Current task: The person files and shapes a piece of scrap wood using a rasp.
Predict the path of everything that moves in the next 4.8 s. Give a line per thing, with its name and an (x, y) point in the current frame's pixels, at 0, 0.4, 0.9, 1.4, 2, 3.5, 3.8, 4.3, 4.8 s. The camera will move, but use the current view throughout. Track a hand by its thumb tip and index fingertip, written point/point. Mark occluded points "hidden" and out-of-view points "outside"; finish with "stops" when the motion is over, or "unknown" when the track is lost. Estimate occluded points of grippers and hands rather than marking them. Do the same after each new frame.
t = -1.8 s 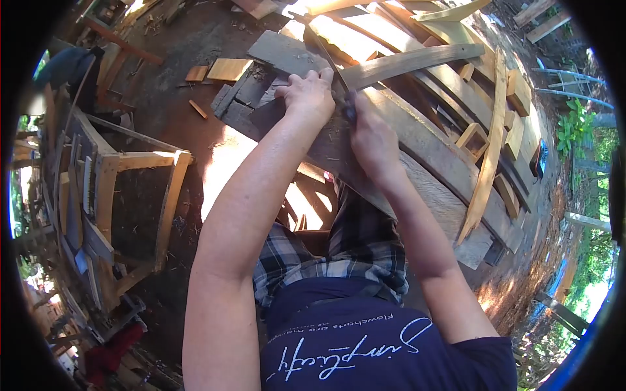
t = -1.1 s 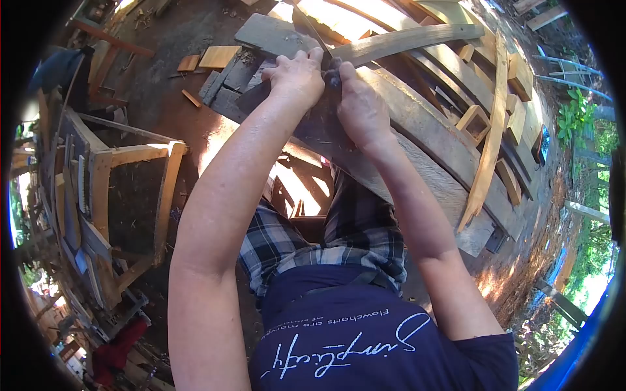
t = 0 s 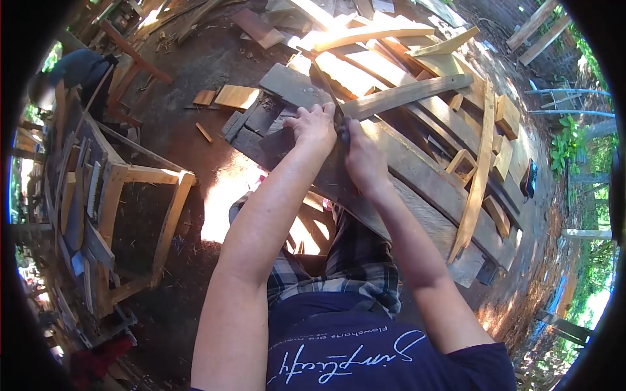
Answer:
long metal rasp with a dark wrapped handle: (335, 105) (341, 112) (335, 104) (340, 107) (372, 141) (353, 133) (355, 133) (348, 126) (343, 117)
left hand: (330, 125)/(322, 111) (331, 125)/(323, 112) (328, 126)/(323, 109) (330, 127)/(322, 110) (334, 142)/(326, 120) (331, 133)/(320, 122) stops
right hand: (356, 144)/(353, 130) (360, 150)/(358, 138) (356, 140)/(354, 133) (355, 137)/(355, 127) (378, 184)/(385, 178) (368, 175)/(371, 167) (370, 177)/(374, 168) (364, 164)/(364, 153) (362, 151)/(361, 142)

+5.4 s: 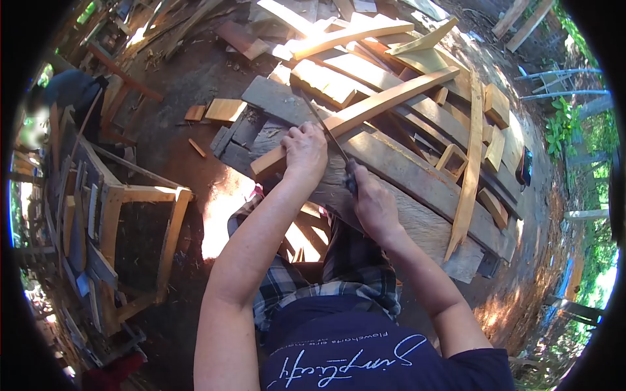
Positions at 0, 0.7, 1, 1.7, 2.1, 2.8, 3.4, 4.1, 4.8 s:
long metal rasp with a dark wrapped handle: (338, 149) (322, 126) (322, 124) (334, 117) (350, 140) (345, 135) (365, 154) (412, 151) (432, 148)
long curved wooden slat with a squared end: (357, 113) (360, 111) (358, 114) (369, 105) (365, 102) (367, 100) (376, 107) (430, 106) (454, 107)
left hand: (313, 143)/(307, 130) (305, 121)/(296, 123) (308, 121)/(296, 124) (318, 106)/(310, 108) (318, 107)/(308, 107) (316, 107)/(305, 106) (314, 70)/(290, 64) (398, 176)/(382, 153) (322, 78)/(292, 68)
right hand: (356, 180)/(353, 165) (343, 160)/(343, 152) (344, 160)/(345, 152) (353, 153)/(354, 144) (368, 177)/(369, 169) (362, 175)/(365, 167) (380, 194)/(384, 179) (416, 201)/(425, 184) (415, 192)/(422, 185)

